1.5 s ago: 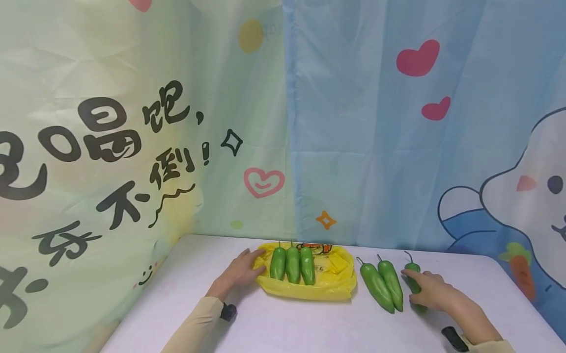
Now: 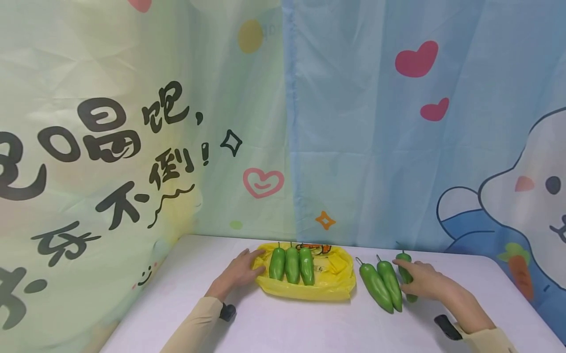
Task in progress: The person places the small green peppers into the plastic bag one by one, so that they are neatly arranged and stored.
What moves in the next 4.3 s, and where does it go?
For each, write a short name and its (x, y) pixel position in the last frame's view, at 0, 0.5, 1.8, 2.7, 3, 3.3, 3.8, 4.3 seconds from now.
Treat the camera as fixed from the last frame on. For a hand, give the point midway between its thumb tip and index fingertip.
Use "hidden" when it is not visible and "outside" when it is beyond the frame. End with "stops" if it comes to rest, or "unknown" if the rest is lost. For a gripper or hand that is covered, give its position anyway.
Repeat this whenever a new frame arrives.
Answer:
small green pepper: (407, 275) (400, 272) (384, 268) (368, 265) (364, 264) (357, 262) (348, 260) (339, 259)
right hand: (399, 272) (394, 270) (378, 266) (365, 264) (359, 262) (354, 261) (344, 259) (335, 256)

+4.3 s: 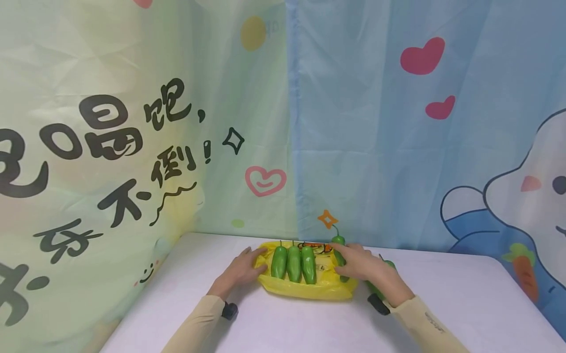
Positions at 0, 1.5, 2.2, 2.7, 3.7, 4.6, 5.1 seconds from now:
small green pepper: (341, 258) (322, 261) stops
right hand: (338, 256) (321, 256) (320, 257) (320, 255) (323, 255) (336, 262) (343, 266)

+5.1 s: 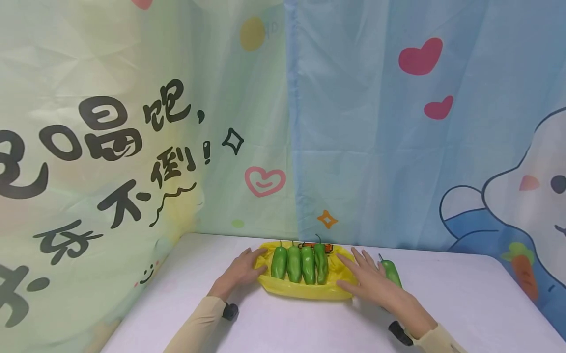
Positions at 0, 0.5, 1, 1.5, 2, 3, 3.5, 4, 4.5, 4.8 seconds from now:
right hand: (342, 266) (352, 267) (365, 270) (381, 271) (389, 279) (392, 283) (391, 282) (390, 278) stops

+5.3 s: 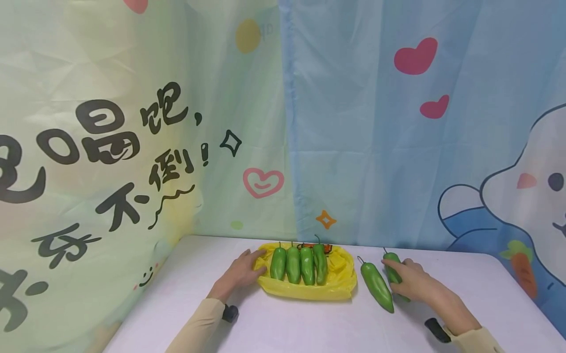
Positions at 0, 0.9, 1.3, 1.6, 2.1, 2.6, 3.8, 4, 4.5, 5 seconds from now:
small green pepper: (395, 275) (392, 272) (388, 271) (385, 269) (377, 267) (364, 264) (345, 261) (341, 261) (333, 260) (326, 259)
right hand: (389, 270) (386, 267) (383, 267) (380, 266) (372, 263) (359, 260) (341, 259) (338, 259) (330, 257) (323, 256)

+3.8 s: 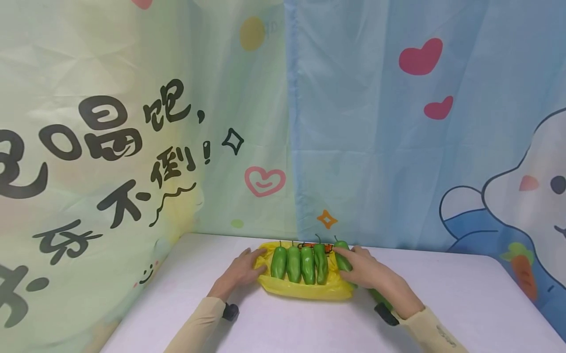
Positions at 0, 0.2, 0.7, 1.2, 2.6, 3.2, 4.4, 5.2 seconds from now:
small green pepper: (346, 261) (342, 261) (333, 260) (326, 259) (307, 259) stops
right hand: (342, 259) (339, 259) (331, 257) (324, 255) (305, 254) (302, 253) unknown

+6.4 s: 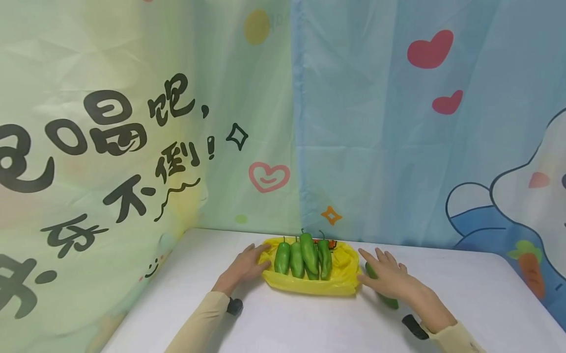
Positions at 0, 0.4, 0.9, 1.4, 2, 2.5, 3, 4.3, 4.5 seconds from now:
small green pepper: (380, 284) (380, 284) (380, 284) (380, 282) (378, 282) (378, 281) (378, 279) (374, 273) (373, 271)
right hand: (362, 261) (366, 268) (368, 275) (370, 279) (372, 276) (372, 275) (372, 273) (368, 266) (367, 264)

